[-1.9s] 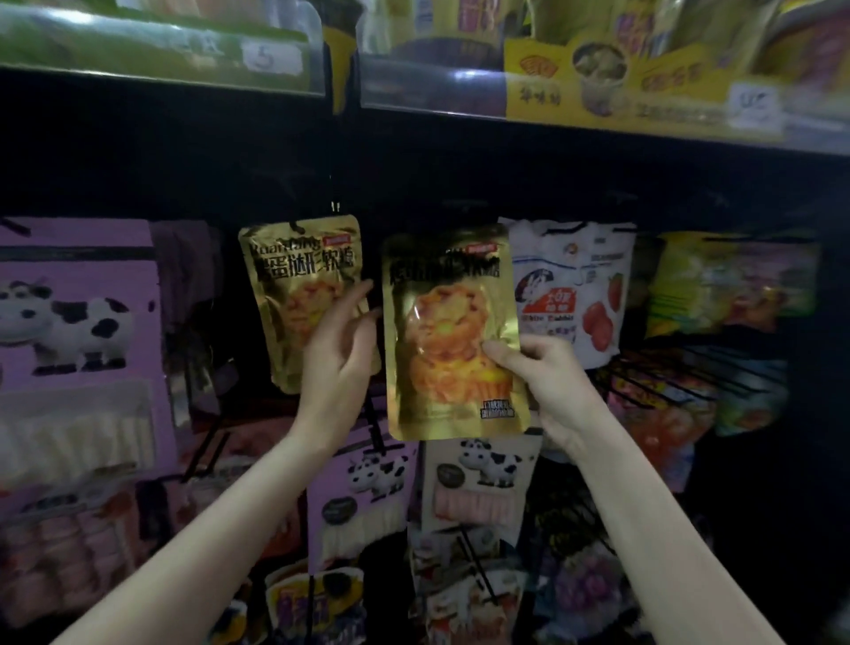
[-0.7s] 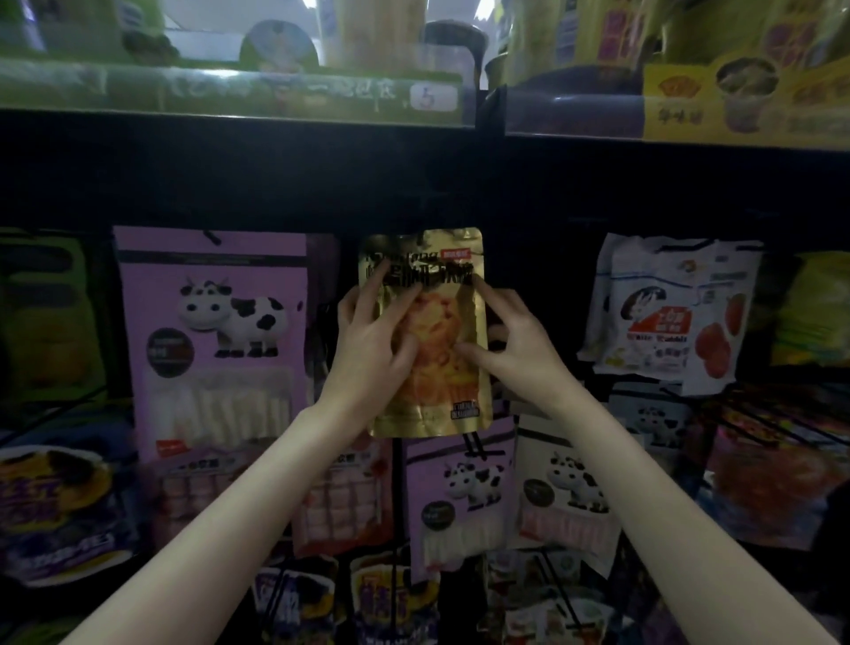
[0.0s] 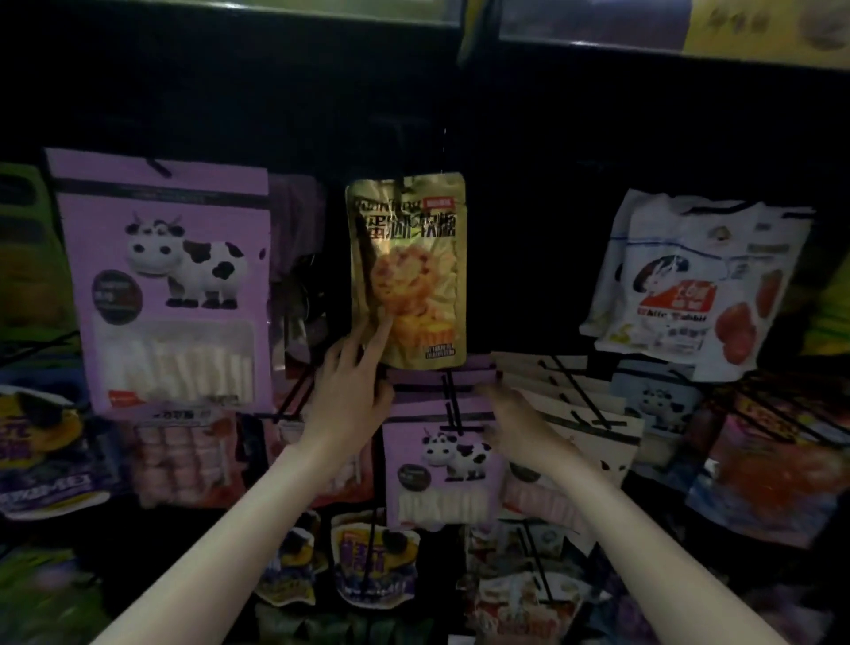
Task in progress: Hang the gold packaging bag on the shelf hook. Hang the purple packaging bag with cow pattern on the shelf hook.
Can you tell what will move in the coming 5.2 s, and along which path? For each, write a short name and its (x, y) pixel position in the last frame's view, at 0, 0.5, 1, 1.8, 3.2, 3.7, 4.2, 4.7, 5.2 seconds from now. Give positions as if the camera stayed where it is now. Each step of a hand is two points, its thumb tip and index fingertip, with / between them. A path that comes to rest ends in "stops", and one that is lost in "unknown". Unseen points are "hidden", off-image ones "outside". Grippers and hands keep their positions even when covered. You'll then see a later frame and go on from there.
purple cow-pattern bag: (170, 283) (170, 283) (170, 283) (156, 274) (183, 316) (444, 579) (441, 490) (462, 492) (438, 473)
left hand: (386, 377)/(379, 308) (401, 423)/(411, 368) (315, 366)/(300, 301) (158, 363)/(129, 280) (73, 228)/(2, 155) (407, 495)/(419, 472) (435, 415)/(435, 407) (429, 419)/(431, 408) (409, 407)/(413, 378)
right hand: (472, 425)/(462, 389) (478, 419)/(478, 436) (491, 387)/(479, 363) (239, 333)/(269, 314) (273, 246)/(277, 196) (479, 493)/(474, 474) (476, 426)/(476, 413) (492, 419)/(492, 408) (473, 416)/(480, 402)

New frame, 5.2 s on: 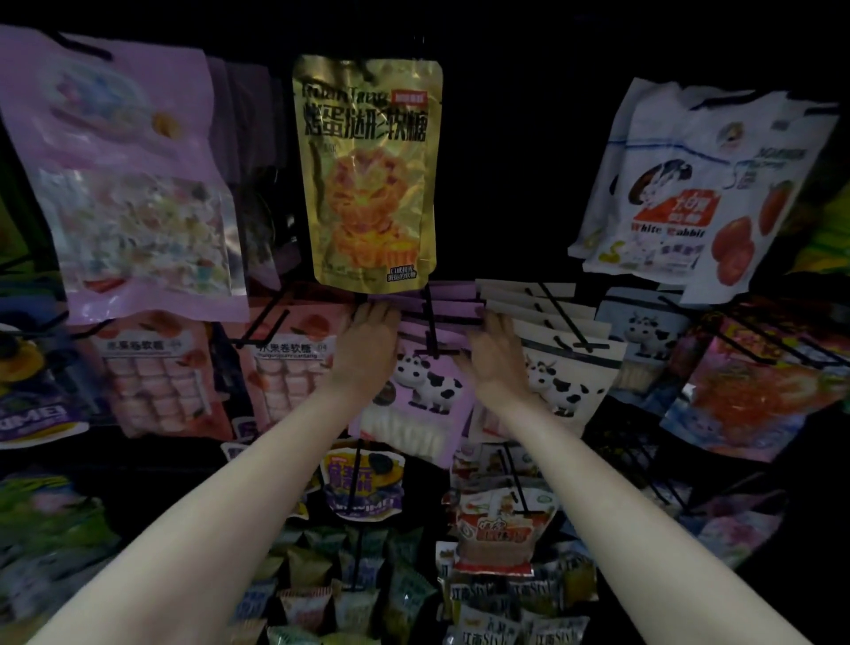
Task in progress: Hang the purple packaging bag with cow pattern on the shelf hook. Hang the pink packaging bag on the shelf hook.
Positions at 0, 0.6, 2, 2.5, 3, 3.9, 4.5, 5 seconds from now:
pink peach candy bag: (153, 379) (153, 379) (153, 379) (153, 379) (153, 379) (140, 482) (273, 445) (279, 379)
left hand: (388, 335)/(392, 305) (288, 492)/(283, 439) (134, 448)/(156, 404) (189, 439)/(213, 393) (75, 454)/(94, 405) (87, 426)/(97, 362) (206, 360)/(239, 335) (195, 392)/(209, 338)
right hand: (453, 343)/(462, 330) (419, 466)/(396, 419) (290, 356)/(305, 340) (311, 355)/(315, 341) (218, 389)/(232, 355) (137, 434)/(131, 429) (321, 380)/(313, 380) (317, 381)/(326, 404)

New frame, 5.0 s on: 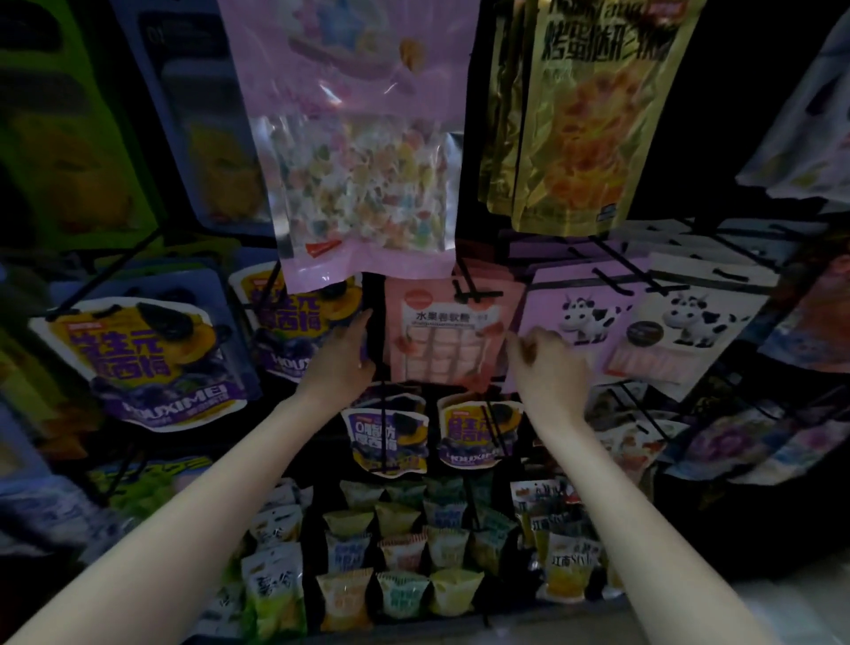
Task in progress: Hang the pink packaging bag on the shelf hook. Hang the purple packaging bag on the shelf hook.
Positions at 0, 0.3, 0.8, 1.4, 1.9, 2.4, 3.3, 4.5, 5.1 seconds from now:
purple and yellow prune pouch: (299, 323) (299, 323) (300, 365) (438, 524) (497, 503) (494, 483) (483, 465) (491, 472) (480, 447)
left hand: (367, 356)/(367, 301) (301, 381)/(302, 343) (218, 376)/(215, 335) (412, 481)/(408, 481) (472, 457)/(462, 470) (474, 441)/(466, 449) (465, 441)/(469, 454) (483, 435)/(474, 441) (442, 442)/(452, 429)
right hand: (515, 331)/(521, 354) (348, 351)/(363, 311) (301, 335)/(293, 326) (488, 497)/(478, 495) (532, 467)/(533, 459) (528, 454)/(529, 450) (517, 438)/(518, 432) (527, 443)/(529, 442) (533, 426)/(535, 409)

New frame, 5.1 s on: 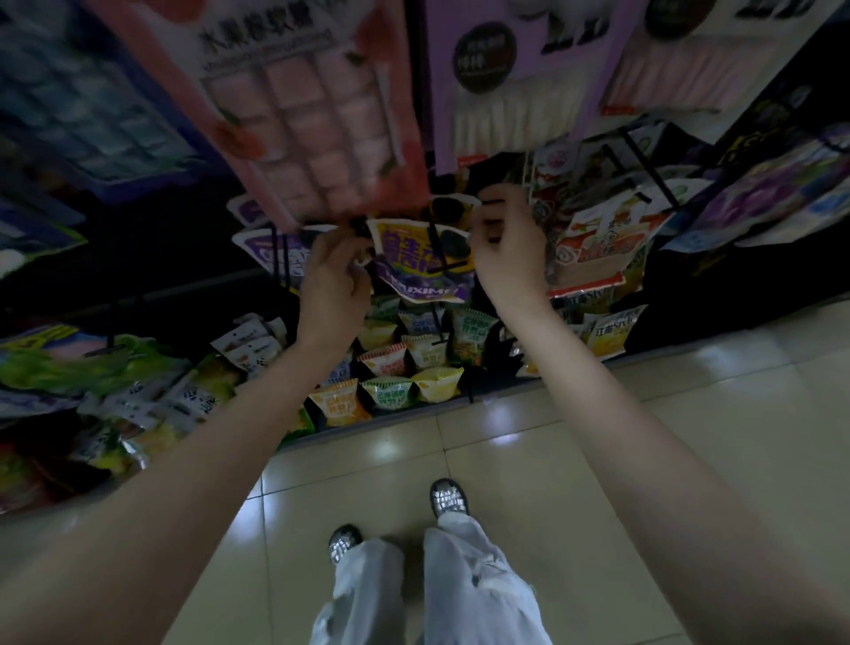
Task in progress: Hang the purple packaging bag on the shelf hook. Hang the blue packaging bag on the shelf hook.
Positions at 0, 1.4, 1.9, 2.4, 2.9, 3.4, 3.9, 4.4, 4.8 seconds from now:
purple and yellow prune pouch: (422, 261) (438, 241) (438, 241) (438, 241) (438, 241) (438, 241) hidden hidden hidden
purple and yellow prune pouch: hidden (58, 408) (293, 378) (418, 355) (434, 301) (437, 286) (354, 298) (289, 300) (289, 300)
left hand: (354, 264)/(368, 244) outside (245, 334)/(246, 350) (374, 310)/(362, 346) (402, 256)/(393, 286) (379, 240)/(374, 271) (255, 276)/(265, 257) outside outside
right hand: (479, 222)/(482, 196) (145, 349)/(128, 364) (328, 314)/(339, 327) (454, 285)/(458, 289) (480, 240)/(477, 244) (478, 227)/(468, 246) (363, 235)/(374, 196) outside/(116, 7) (7, 127)/(3, 126)

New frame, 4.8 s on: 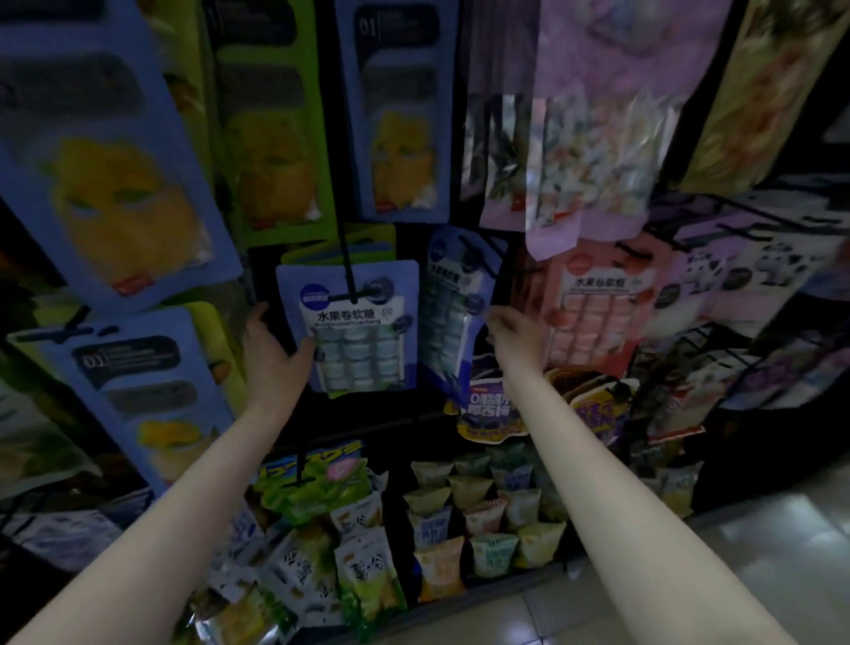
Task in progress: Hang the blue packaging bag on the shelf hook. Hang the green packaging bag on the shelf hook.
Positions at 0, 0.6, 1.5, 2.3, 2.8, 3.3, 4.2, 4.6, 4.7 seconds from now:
blue blueberry candy bag: (352, 328) (344, 356) (499, 342) (510, 303) (443, 287) stops
green dried mango bag: (343, 253) (343, 253) (343, 253) (343, 253) (354, 315) (330, 402) (239, 123) (272, 134) (279, 125)
left hand: (305, 331)/(268, 302) (306, 340)/(310, 349) (448, 282)/(433, 253) (442, 305)/(438, 257) (308, 304)/(292, 292) (303, 346)/(293, 357) (169, 36)/outside (82, 44)/outside outside
right hand: (492, 314)/(480, 313) (388, 326)/(400, 298) (527, 286)/(519, 287) (520, 281)/(516, 294) (412, 334)/(419, 302) (386, 324)/(384, 308) outside (273, 22)/outside (280, 52)/outside

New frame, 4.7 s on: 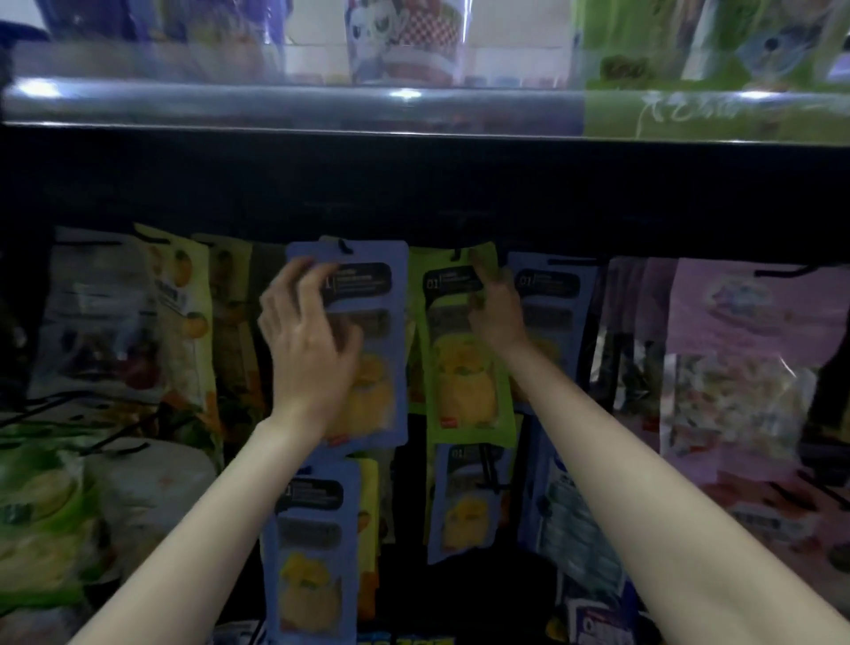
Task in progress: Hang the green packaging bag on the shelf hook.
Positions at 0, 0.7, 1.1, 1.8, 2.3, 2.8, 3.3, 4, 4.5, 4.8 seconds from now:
blue dried mango bag: (353, 346) (356, 349) (385, 340) (593, 378) (597, 416) (611, 369) (601, 381) (609, 375) (596, 383) (559, 352)
left hand: (349, 313)/(333, 265) (330, 350)/(301, 306) (342, 306)/(307, 252) (572, 314)/(585, 254) (591, 324)/(606, 280) (609, 302)/(625, 252) (612, 304)/(622, 252) (627, 305)/(619, 248) (607, 310)/(595, 268) (548, 327)/(547, 286)
right hand: (475, 303)/(474, 249) (369, 335)/(368, 322) (426, 279)/(406, 295) (643, 348)/(654, 288) (643, 360)/(632, 308) (683, 333)/(676, 281) (666, 337)/(660, 283) (680, 332)/(672, 280) (660, 340)/(652, 287) (589, 325)/(593, 284)

